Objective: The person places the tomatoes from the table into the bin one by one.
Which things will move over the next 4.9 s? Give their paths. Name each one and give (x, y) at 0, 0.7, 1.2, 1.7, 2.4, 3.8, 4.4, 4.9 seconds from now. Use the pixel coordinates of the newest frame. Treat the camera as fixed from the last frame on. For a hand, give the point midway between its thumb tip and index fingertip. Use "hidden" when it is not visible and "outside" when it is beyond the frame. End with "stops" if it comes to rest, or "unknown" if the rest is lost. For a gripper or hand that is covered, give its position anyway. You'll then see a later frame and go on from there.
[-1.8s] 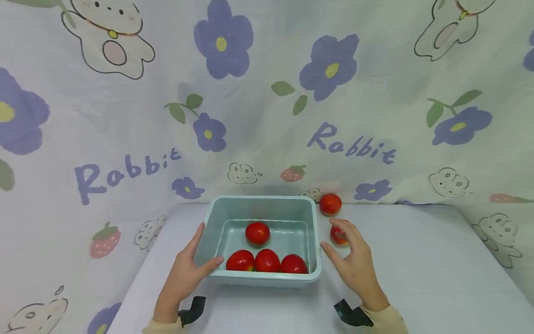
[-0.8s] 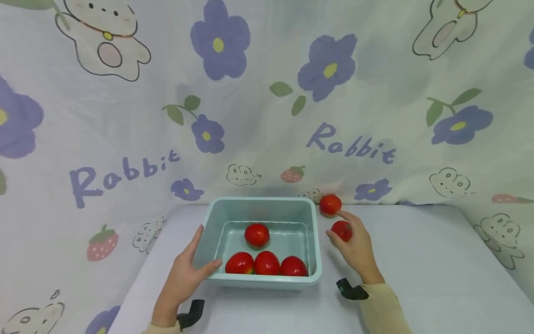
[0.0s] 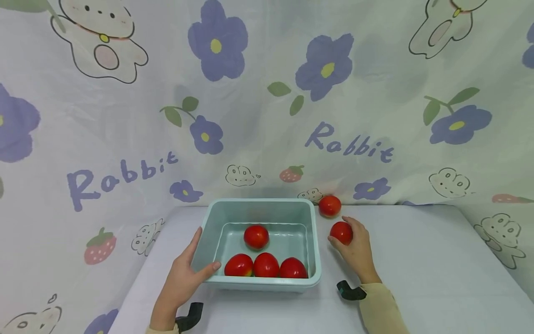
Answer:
red tomato with yellow-green top: (341, 233) (341, 232) (342, 232) (342, 230) (336, 228) (320, 229) (305, 234) (298, 236)
right hand: (329, 229) (332, 231) (332, 231) (332, 230) (326, 227) (309, 231) (294, 238) (285, 239)

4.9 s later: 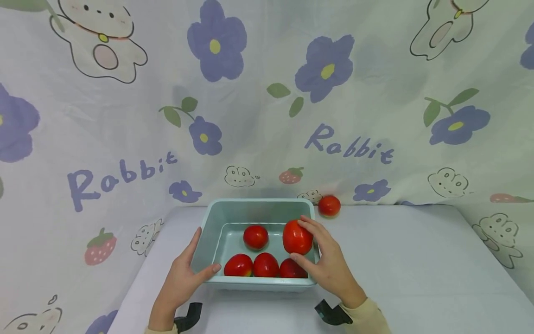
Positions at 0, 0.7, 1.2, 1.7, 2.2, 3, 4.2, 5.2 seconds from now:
red tomato with yellow-green top: (297, 238) (282, 240) stops
right hand: (284, 240) (287, 240) (308, 227) (320, 215) (318, 206) (317, 206) (319, 206) (318, 211)

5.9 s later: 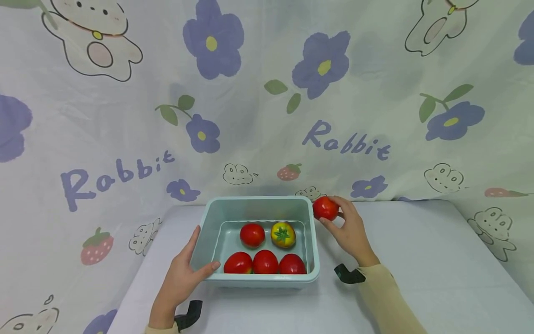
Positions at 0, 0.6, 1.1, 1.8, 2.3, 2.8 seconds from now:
red tomato: (325, 209) (327, 210) (324, 212) (314, 220) (303, 224) (298, 227)
right hand: (316, 209) (318, 210) (317, 214) (306, 222) (295, 227) (288, 230)

